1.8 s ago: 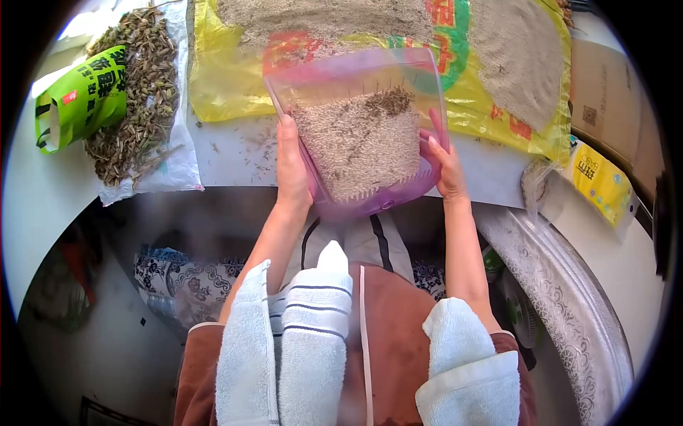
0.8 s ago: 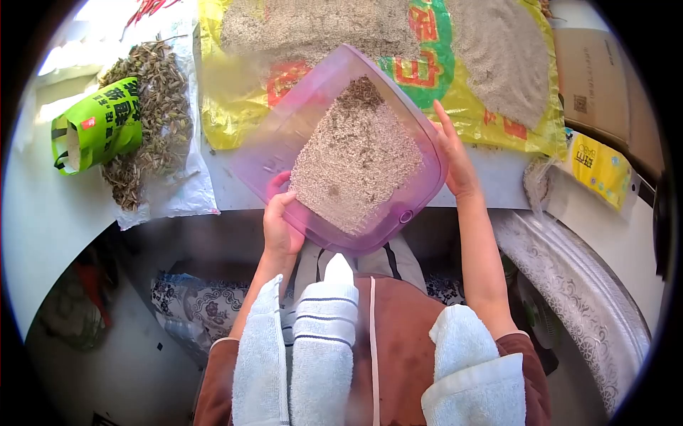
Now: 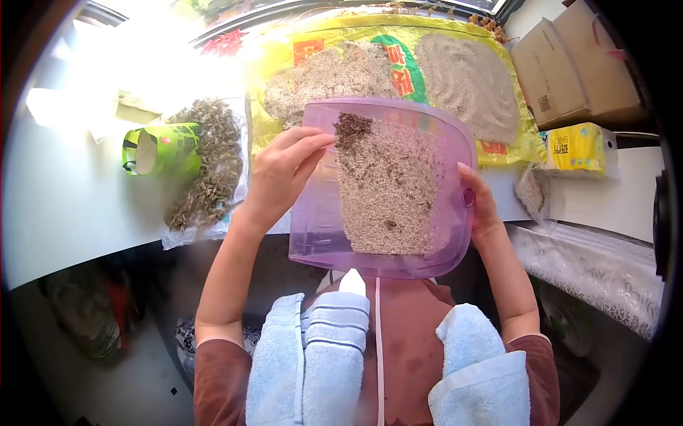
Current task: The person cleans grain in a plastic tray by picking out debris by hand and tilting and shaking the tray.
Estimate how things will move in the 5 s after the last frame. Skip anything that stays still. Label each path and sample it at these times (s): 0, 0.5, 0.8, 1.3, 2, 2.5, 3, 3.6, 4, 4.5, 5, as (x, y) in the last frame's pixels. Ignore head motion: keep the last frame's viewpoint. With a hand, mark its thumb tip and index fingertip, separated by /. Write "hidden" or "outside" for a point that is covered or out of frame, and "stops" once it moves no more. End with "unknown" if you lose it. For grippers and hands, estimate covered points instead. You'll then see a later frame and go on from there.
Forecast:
translucent purple plastic tray: (380, 189) (386, 210) (393, 214) (388, 217) (381, 218) (369, 221) (367, 229) (405, 268) (438, 288) (438, 297) (424, 303)
left hand: (322, 154)/(329, 140) (365, 147)/(367, 136) (350, 149)/(352, 139) (332, 159)/(344, 144) (330, 194)/(333, 186) (315, 205)/(314, 182) (302, 218)/(304, 205) (346, 288)/(347, 275) (388, 316)/(390, 311) (408, 307)/(414, 301) (374, 321)/(377, 317)
right hand: (460, 165)/(438, 160) (466, 187)/(444, 181) (471, 190)/(448, 184) (465, 190)/(440, 184) (461, 193)/(437, 187) (450, 205)/(428, 195) (449, 227)/(429, 216) (480, 257)/(459, 245) (508, 278)/(488, 267) (504, 290)/(486, 279) (493, 301)/(475, 285)

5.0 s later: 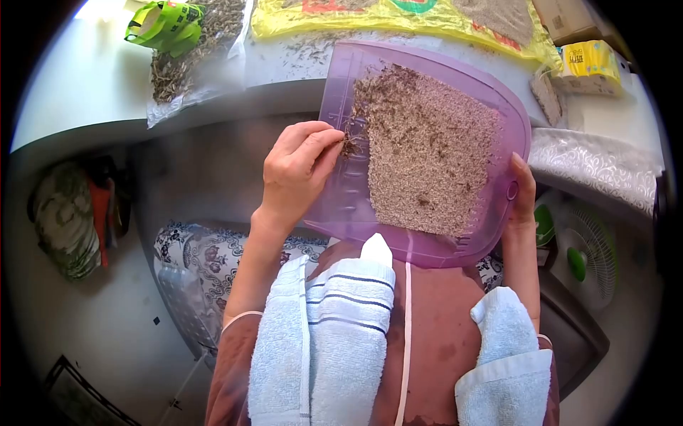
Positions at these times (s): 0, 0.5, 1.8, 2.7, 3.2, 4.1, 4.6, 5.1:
left hand: (338, 148)/(339, 134) (328, 154)/(313, 128) (289, 129)/(287, 119) (307, 152)/(315, 141) (301, 133)/(310, 124) (380, 86)/(385, 69) (410, 78)/(403, 71) (367, 88)/(372, 75)

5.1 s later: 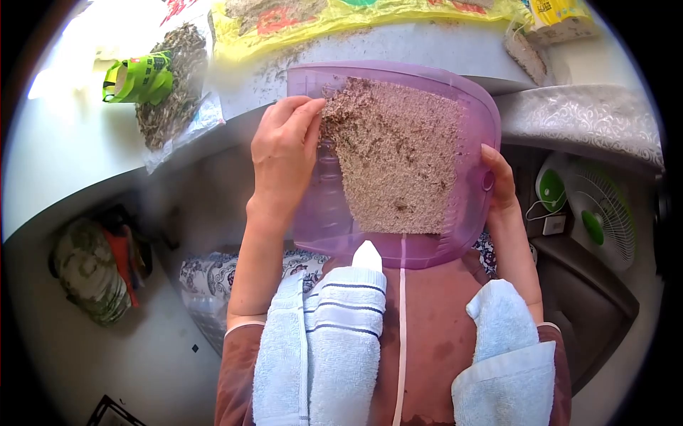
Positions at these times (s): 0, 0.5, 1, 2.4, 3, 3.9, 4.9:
translucent purple plastic tray: (393, 163) (389, 160) (387, 163) (384, 172) (383, 173) (384, 174) (371, 174)
left hand: (320, 117)/(320, 102) (335, 142)/(336, 130) (334, 154)/(337, 145) (315, 173)/(315, 160) (300, 195)/(291, 178) (300, 211)/(296, 203) (284, 197)/(283, 182)

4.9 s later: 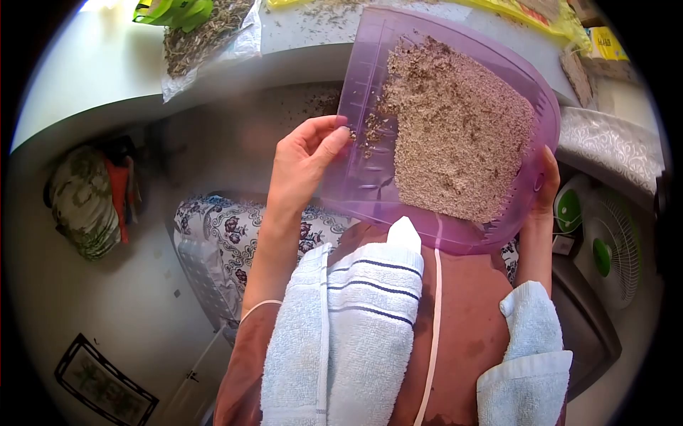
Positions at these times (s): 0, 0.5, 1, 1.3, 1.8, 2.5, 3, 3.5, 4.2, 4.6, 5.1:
translucent purple plastic tray: (442, 133) (444, 130) (444, 129) (443, 132) (444, 130) (443, 134) (442, 94) (427, 132) (428, 130) (424, 129) (410, 129)
left hand: (344, 133)/(341, 118) (329, 129)/(338, 115) (369, 150)/(354, 124) (305, 130)/(297, 111) (346, 144)/(351, 128) (388, 145)/(387, 138) (382, 185)/(363, 131) (365, 167)/(366, 129) (354, 116)/(368, 105) (360, 123)/(364, 106) (331, 122)/(344, 107)
right hand: (547, 150)/(520, 127) (546, 147)/(521, 128) (545, 145)/(520, 127) (544, 146)/(519, 127) (543, 145)/(517, 126) (535, 143)/(509, 126) (537, 129)/(513, 107) (531, 116)/(496, 88) (487, 111)/(479, 84) (486, 114)/(480, 81) (462, 125)/(466, 90)

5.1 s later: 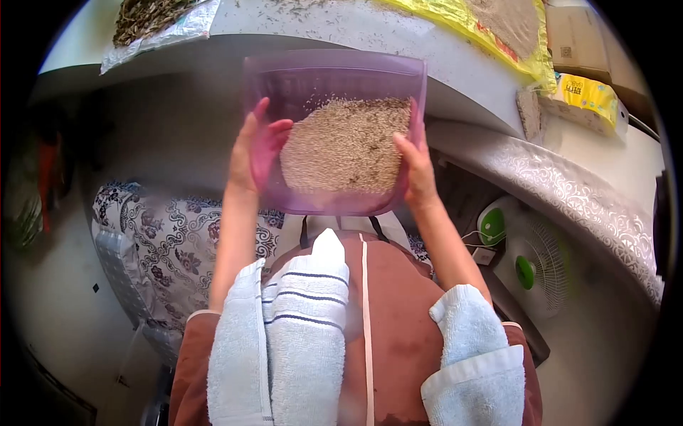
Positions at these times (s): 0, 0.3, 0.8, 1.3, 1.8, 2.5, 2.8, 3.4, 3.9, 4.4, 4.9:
translucent purple plastic tray: (336, 134) (362, 128) (365, 120) (343, 104) (341, 73) outside outside outside outside outside outside
left hand: (249, 116)/(268, 101) (295, 107)/(302, 92) (297, 107)/(303, 95) (259, 92)/(275, 80) (253, 53)/(279, 44) outside outside outside outside outside outside
right hand: (397, 136)/(408, 101) (426, 118)/(420, 94) (428, 112)/(420, 89) (404, 101)/(413, 78) (401, 69)/(414, 50) outside outside outside outside outside outside

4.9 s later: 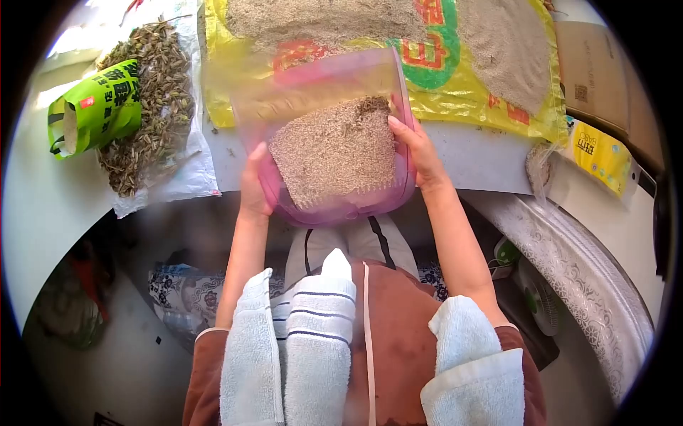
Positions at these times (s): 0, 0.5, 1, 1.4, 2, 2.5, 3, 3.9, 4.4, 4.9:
translucent purple plastic tray: (328, 138) (336, 140) (357, 178) (359, 188) (362, 204) (358, 206) (359, 205) (356, 204) stops
left hand: (257, 143)/(271, 122) (272, 189)/(273, 162) (314, 145)/(347, 125) (358, 131)/(385, 106) (334, 153)/(348, 138) (348, 203)/(358, 195) (302, 200)/(302, 191) (300, 170)/(304, 152) (279, 192)/(274, 167) (265, 216)/(269, 208)
right hand: (391, 118)/(387, 95) (437, 168)/(412, 141) (462, 173)/(426, 143) unknown

